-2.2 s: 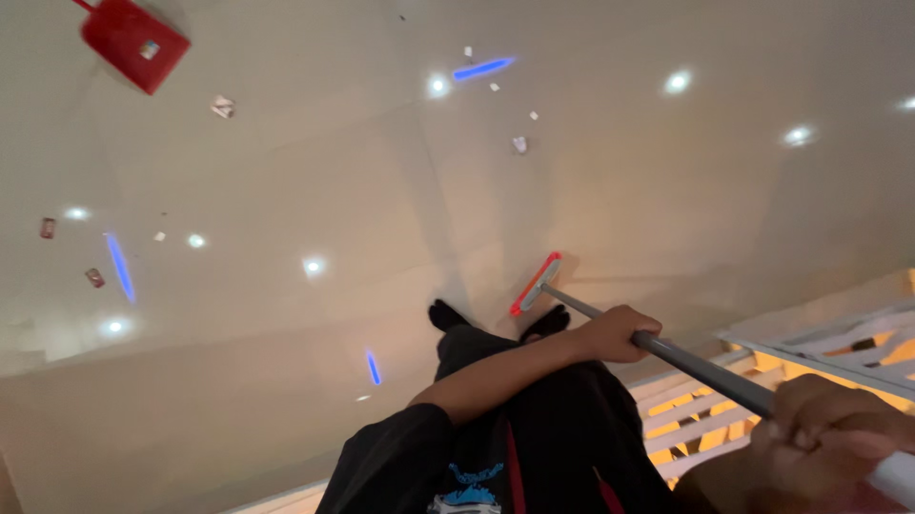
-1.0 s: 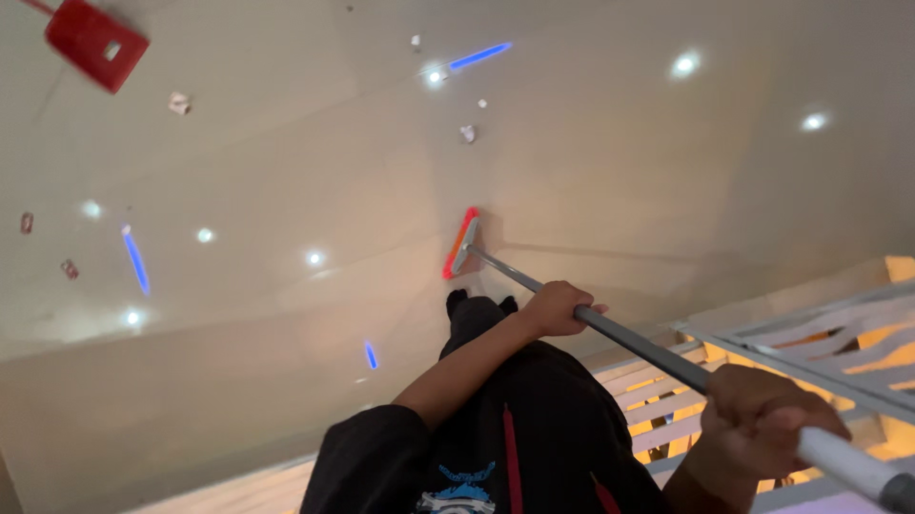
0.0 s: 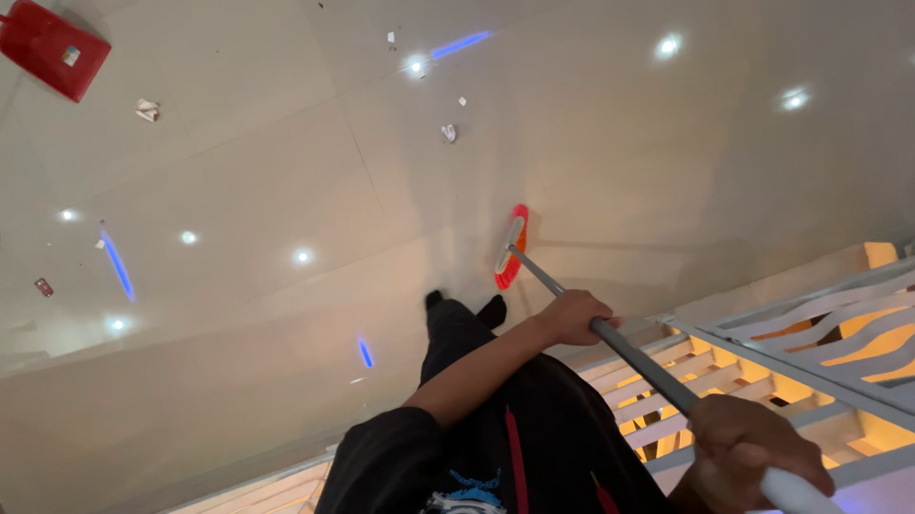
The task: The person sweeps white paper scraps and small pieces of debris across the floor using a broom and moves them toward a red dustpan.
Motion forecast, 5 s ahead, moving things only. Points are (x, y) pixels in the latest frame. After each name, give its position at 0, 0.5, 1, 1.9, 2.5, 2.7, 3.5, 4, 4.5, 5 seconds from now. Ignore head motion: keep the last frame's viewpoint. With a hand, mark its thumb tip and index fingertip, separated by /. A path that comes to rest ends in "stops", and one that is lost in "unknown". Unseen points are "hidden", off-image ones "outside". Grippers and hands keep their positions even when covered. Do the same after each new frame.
broom with red head and grey handle: (605, 331) (502, 306) (439, 285) (468, 243) (581, 209) (552, 211) (497, 196) (471, 201) (502, 161) (622, 87)
left hand: (619, 325)/(591, 329) (521, 295)/(497, 307) (475, 281)/(449, 286) (490, 231)/(466, 249) (589, 225)/(584, 220) (567, 214)/(542, 229) (532, 213)/(510, 212) (513, 209)/(503, 216) (522, 169)/(505, 187) (620, 114)/(602, 117)
right hand: (748, 451)/(748, 440) (621, 399)/(622, 392) (492, 336)/(517, 344) (524, 249)/(525, 263) (595, 189)/(600, 202) (568, 191)/(590, 210) (686, 218)/(650, 225) (484, 177)/(507, 211) (601, 107)/(602, 120) outside

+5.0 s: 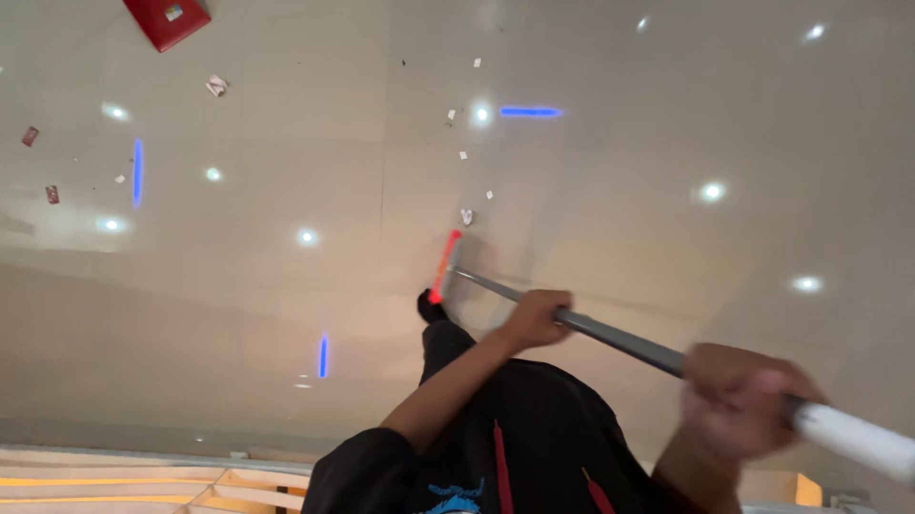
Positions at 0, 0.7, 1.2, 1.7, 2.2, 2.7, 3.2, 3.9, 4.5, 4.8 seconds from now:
broom with red head and grey handle: (572, 320) (550, 281) (450, 263) (482, 254) (668, 223) (618, 186) (521, 186) (530, 176) (708, 69) (651, 69)
crumpled white paper ball: (466, 216) (466, 216) (430, 215) (396, 218) (410, 208) (410, 208) (410, 208) (342, 218) (321, 220) (321, 220)
small white paper scrap: (489, 194) (489, 194) (489, 194) (489, 194) (489, 194) (489, 194) (424, 141) (380, 149) (404, 192) (404, 192)
left hand: (577, 320)/(563, 315) (575, 281)/(548, 289) (491, 261)/(468, 274) (511, 253)/(493, 262) (675, 250)/(650, 242) (628, 195)/(602, 213) (543, 194)/(524, 215) (540, 181)/(524, 197) (697, 106)/(702, 100) (652, 89)/(634, 110)
right hand: (775, 387)/(753, 390) (587, 297)/(590, 321) (457, 274)/(484, 303) (568, 262)/(578, 283) (879, 221)/(834, 240) (691, 146)/(692, 182) (573, 143)/(593, 179) (662, 120)/(678, 154) outside outside/(700, 21)

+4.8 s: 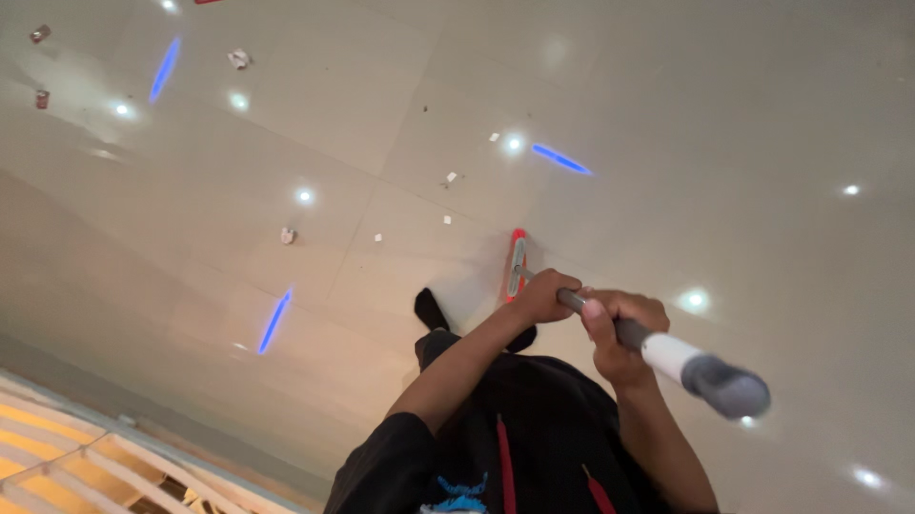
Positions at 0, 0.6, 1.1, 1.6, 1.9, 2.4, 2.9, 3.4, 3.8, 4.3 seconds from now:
broom with red head and grey handle: (572, 300) (465, 284) (451, 273) (575, 262) (605, 265) (537, 264) (443, 238) (499, 253) (458, 251) (425, 230)
small white paper scrap: (448, 220) (448, 220) (448, 220) (448, 220) (448, 220) (448, 220) (448, 220) (448, 220) (448, 220) (342, 211)
left hand: (588, 293)/(568, 301) (476, 283)/(483, 278) (474, 274)/(479, 270) (560, 269)/(557, 263) (613, 279)/(615, 272) (543, 270)/(552, 263) (473, 239)/(456, 245) (523, 269)/(507, 266) (486, 269)/(482, 262) (453, 226)/(434, 241)
right hand: (587, 297)/(594, 320) (406, 273)/(429, 291) (397, 268)/(421, 283) (551, 251)/(553, 268) (585, 252)/(597, 268) (512, 247)/(531, 265) (414, 235)/(442, 255) (522, 233)/(516, 255) (420, 233)/(433, 252) (403, 219)/(435, 246)

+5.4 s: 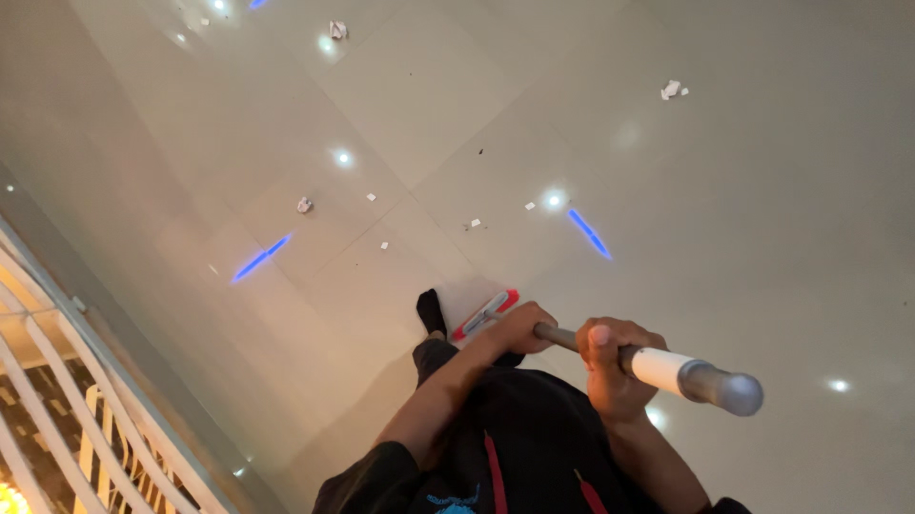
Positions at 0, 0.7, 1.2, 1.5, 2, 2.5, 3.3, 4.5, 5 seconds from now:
broom with red head and grey handle: (552, 334) (461, 262) (522, 288) (620, 330) (674, 322) (592, 255) (531, 205) (735, 242) (629, 167)
small white paper scrap: (475, 223) (458, 200) (456, 192) stops
small white paper scrap: (530, 206) (530, 206) (530, 206) (530, 206) (530, 206) (530, 206) (530, 206) (530, 206) (551, 163)
left hand: (552, 341)/(540, 339) (479, 270)/(468, 268) (524, 304)/(524, 298) (619, 342)/(596, 334) (662, 333)/(643, 331) (597, 273)/(574, 275) (536, 215)/(512, 222) (714, 268)/(682, 266) (624, 203)/(596, 206)
right hand: (601, 330)/(592, 351) (456, 261)/(471, 291) (633, 339)/(614, 360) (752, 390)/(731, 397) (744, 321)/(738, 353) (627, 225)/(626, 256) (584, 195)/(578, 226) (844, 216)/(821, 235) (695, 113)/(681, 143)

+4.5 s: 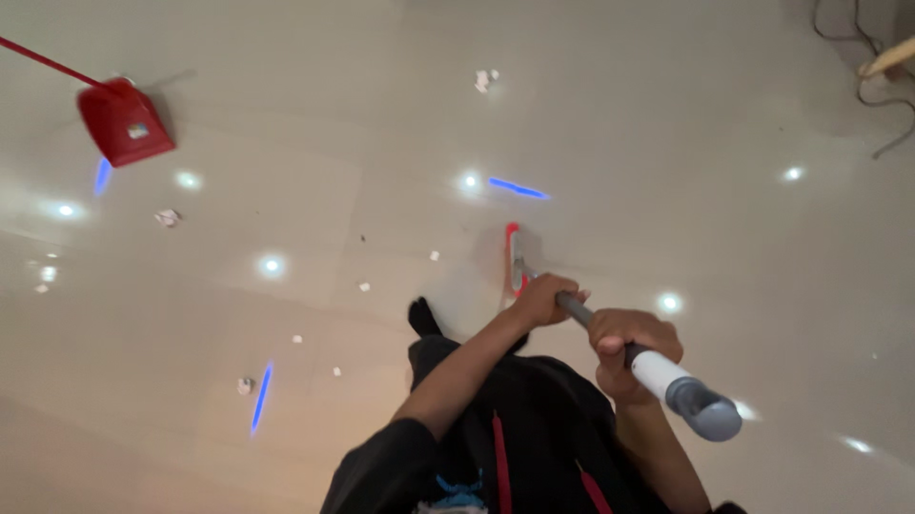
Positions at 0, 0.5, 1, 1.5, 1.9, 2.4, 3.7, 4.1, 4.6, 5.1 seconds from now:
broom with red head and grey handle: (573, 307) (446, 304) (415, 295) (565, 249) (655, 220) (550, 228) (525, 162) (614, 77) (514, 108) (423, 135)
small white paper scrap: (435, 256) (375, 250) (313, 291) (289, 307) stops
left hand: (587, 295)/(563, 305) (479, 293)/(459, 306) (444, 281)/(426, 297) (572, 244)/(551, 260) (658, 227)/(630, 240) (568, 227)/(544, 242) (541, 167)/(522, 190) (624, 102)/(602, 120) (533, 141)/(519, 145) (454, 147)/(441, 168)
right hand: (606, 334)/(606, 339) (430, 330)/(444, 337) (413, 315)/(435, 333) (711, 222)/(712, 258) (764, 203)/(754, 222) (557, 217)/(578, 241) (673, 77)/(659, 108) outside (505, 47)/(526, 67) (416, 75)/(450, 99)

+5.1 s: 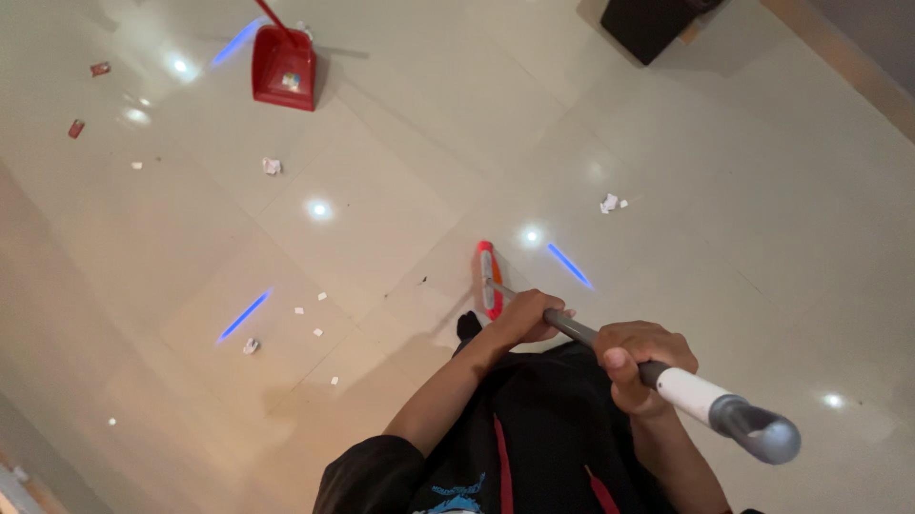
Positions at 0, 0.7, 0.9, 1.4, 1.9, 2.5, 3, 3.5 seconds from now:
broom with red head and grey handle: (562, 323) (610, 312) (711, 316) (851, 327) (743, 285) (684, 260) (761, 240) (904, 215)
left hand: (572, 314)/(549, 324) (593, 300)/(579, 311) (688, 307)/(666, 319) (812, 330)/(782, 329) (714, 286)/(689, 295) (659, 261)/(642, 276) (708, 241)/(691, 256) (852, 223)/(834, 233)
right hand: (612, 346)/(626, 371) (781, 315)/(781, 343) outside outside (883, 285)/(877, 317) (838, 249)/(829, 277) outside outside

